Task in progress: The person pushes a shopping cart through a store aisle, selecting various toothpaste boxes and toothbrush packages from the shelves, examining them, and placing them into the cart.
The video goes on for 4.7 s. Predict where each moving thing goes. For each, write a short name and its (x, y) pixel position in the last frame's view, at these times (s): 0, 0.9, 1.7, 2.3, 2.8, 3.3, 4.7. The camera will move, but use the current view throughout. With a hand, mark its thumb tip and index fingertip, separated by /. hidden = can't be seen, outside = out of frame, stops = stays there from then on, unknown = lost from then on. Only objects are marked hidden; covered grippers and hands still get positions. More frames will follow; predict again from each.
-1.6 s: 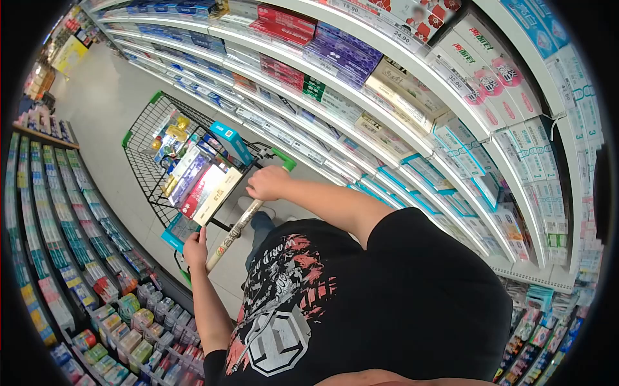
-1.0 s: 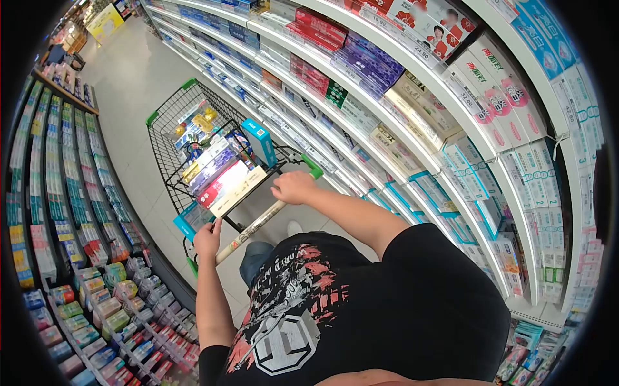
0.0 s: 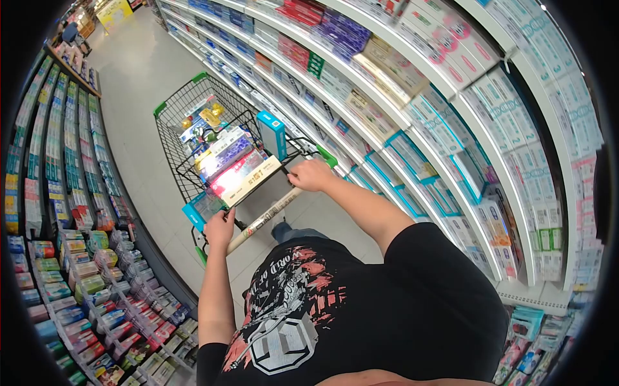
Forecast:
black wire shopping cart with green trim: (224, 154) (267, 190) (296, 202) (316, 218) (321, 223) (328, 228) (332, 240)
white and teal toothpaste box: (433, 125) (433, 125) (433, 125) (437, 120) (432, 117) (405, 172) (375, 282)
left hand: (234, 210)/(226, 218) (284, 251)/(276, 262) (319, 268)/(309, 278) (340, 285)/(330, 294) (344, 287)/(334, 297) (349, 285)/(341, 285) (358, 310)/(369, 293)
right hand: (290, 177)/(299, 178) (344, 219)/(349, 219) (387, 220)/(387, 214) (465, 147)/(475, 136) (460, 141)/(468, 135) (447, 194)/(447, 177) (409, 270)/(406, 267)

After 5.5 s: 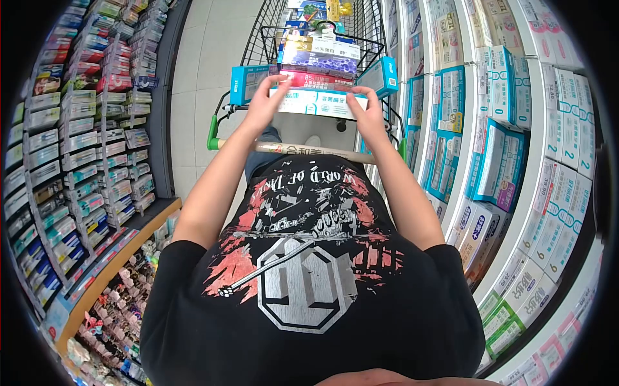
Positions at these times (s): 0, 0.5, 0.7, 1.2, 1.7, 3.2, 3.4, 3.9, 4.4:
black wire shopping cart with green trim: (317, 56) (317, 56) (317, 56) (329, 64) (325, 72) (300, 100) stops
white and teal toothpaste box: (317, 103) (316, 104) (316, 105) (313, 109) (309, 118) (289, 162) stops
white and orange toothpaste box: (462, 232) (462, 232) (462, 232) (462, 232) (462, 232) (478, 230) (479, 228) (417, 206) (272, 217)
left hand: (287, 81)/(285, 79) (292, 91)/(275, 90) (291, 96)/(275, 96) (289, 99)/(276, 105) (296, 118)/(276, 114) (267, 177)/(251, 156) (254, 182)/(242, 156) (236, 196)/(235, 167) (226, 197)/(233, 191)
right hand: (347, 94)/(351, 91) (338, 110)/(352, 95) (339, 110)/(352, 96) (338, 118)/(352, 107) (332, 128)/(347, 120) (465, 261)/(485, 273) (464, 263)/(482, 272) (403, 263)/(408, 252) (277, 265)/(292, 241)

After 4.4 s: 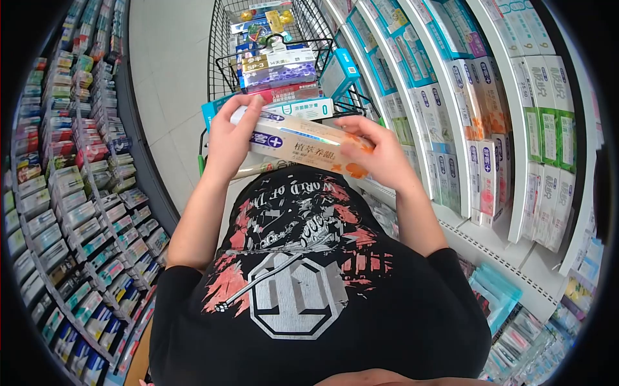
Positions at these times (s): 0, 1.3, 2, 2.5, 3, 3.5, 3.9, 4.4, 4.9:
white and orange toothpaste box: (305, 143) (288, 109) (284, 95) (291, 95) (297, 92) stops
white and pink toothpaste box: (484, 179) (484, 179) (484, 179) (484, 179) (484, 179) (483, 170) (444, 147) (325, 141) (321, 140)
left hand: (260, 102)/(262, 106) (230, 95)/(244, 105) (247, 85)/(234, 95) (250, 94)/(248, 97) (246, 126)/(242, 128) (259, 136)/(251, 134) (267, 127)/(259, 112) (284, 94)/(289, 103) (268, 104)/(280, 111)
right hand: (338, 146)/(339, 125) (319, 108)/(323, 93) (317, 93)/(325, 86) (317, 96)/(326, 89) (438, 134)/(451, 128) (486, 188)/(499, 193) (443, 172)/(455, 167) (363, 142)/(364, 121) (379, 115)/(360, 117)

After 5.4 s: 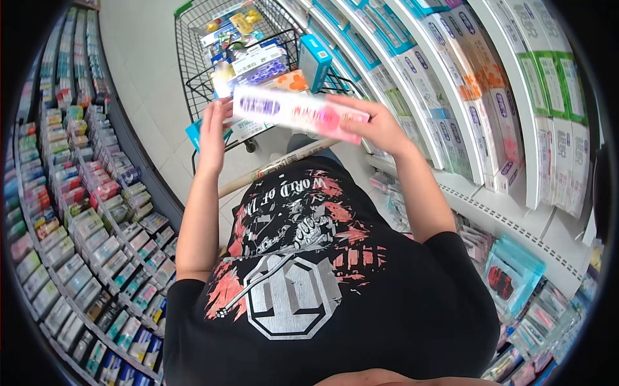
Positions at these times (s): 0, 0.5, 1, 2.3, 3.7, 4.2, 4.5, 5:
black wire shopping cart with green trim: (251, 66) (251, 66) (251, 66) (251, 66) (231, 82) (221, 87) (205, 91) (189, 110)
white and orange toothpaste box: (280, 85) (259, 97) (252, 101) (211, 115) (203, 135) (200, 149) (140, 191) (140, 191)
white and pink toothpaste box: (300, 113) (318, 69) (306, 79) (322, 77) (274, 82) stops
left hand: (218, 104)/(228, 99) (234, 109)/(226, 107) (223, 111)/(217, 110) (202, 134)/(187, 140) (211, 162)/(191, 154) (211, 167)/(193, 165) (206, 165)/(197, 171) (191, 206)/(186, 219)
right hand: (341, 126)/(329, 98) (335, 88)/(341, 68) (313, 90)/(320, 74) (327, 105)/(330, 95) (307, 107)/(312, 108) (295, 101)/(301, 102) (283, 98)/(292, 100) (275, 146)/(278, 131)

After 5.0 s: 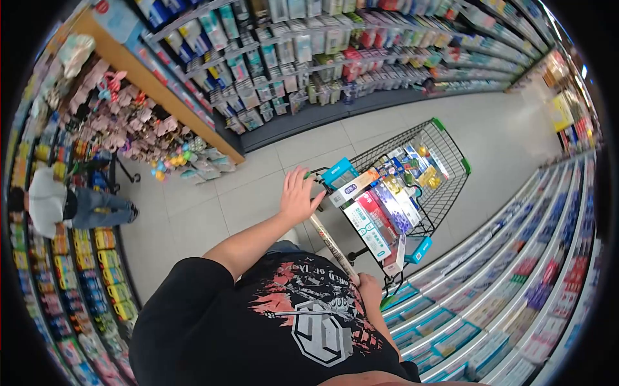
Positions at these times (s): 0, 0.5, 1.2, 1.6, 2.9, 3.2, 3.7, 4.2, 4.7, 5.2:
black wire shopping cart with green trim: (397, 198) (377, 175) (364, 139) (363, 119) (364, 108) stops
blue, white and yellow toothbrush pack: (215, 68) (215, 68) (215, 68) (215, 68) (198, 43) (199, 50) (263, 87) (282, 97) (275, 98) (277, 100)
left hand: (324, 195)/(314, 183) (301, 182)/(291, 162) (277, 137)/(281, 116) (279, 114)/(283, 96) (193, 44)/(193, 45) (194, 54)/(195, 55) (249, 79)/(250, 80) (249, 68)/(261, 77) (256, 66)/(261, 74) (256, 73)/(266, 76)
right hand: (349, 277)/(359, 279) (328, 247)/(341, 256) (301, 188)/(313, 203) (300, 160)/(311, 174) (299, 111)/(302, 110) (293, 105)/(294, 103) (267, 61)/(272, 62) (315, 78)/(305, 79) (301, 87)/(307, 85) (289, 90)/(295, 88)

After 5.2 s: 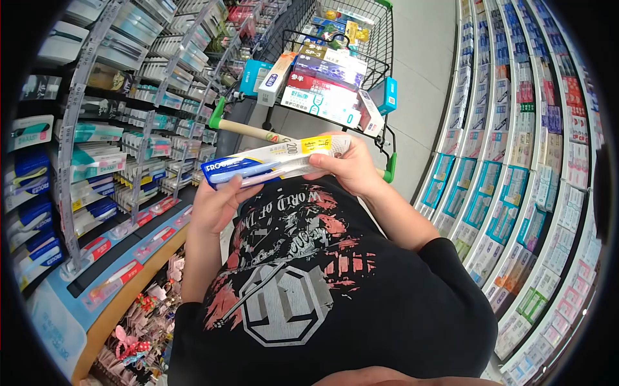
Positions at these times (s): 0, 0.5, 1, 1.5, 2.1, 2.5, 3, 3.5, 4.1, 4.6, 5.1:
blue, white and yellow toothbrush pack: (276, 160) (269, 156) (340, 77) (323, 84) (308, 91) stops
gold and brown toothbrush pack: (108, 79) (108, 79) (108, 79) (108, 79) (108, 79) (97, 78) (128, 74) (243, 133) (292, 159) (346, 85) (326, 86)
left hand: (235, 174)/(243, 158) (233, 169)/(239, 156) (207, 160)/(209, 157) (200, 158)/(202, 156) (138, 136)/(135, 136) (108, 77)/(102, 87) (115, 75)/(117, 77) (220, 142)/(228, 126) (253, 168)/(247, 173) (260, 137)/(247, 117) (265, 142)/(250, 123)
right hand: (310, 158)/(307, 144) (311, 154)/(310, 140) (364, 88)/(369, 85) (354, 100)/(366, 89) (342, 110)/(345, 105) (321, 136)/(321, 133) (317, 149)/(318, 147) (264, 168)/(271, 102) (304, 155)/(301, 138) (372, 91)/(375, 87) (348, 97)/(357, 90)

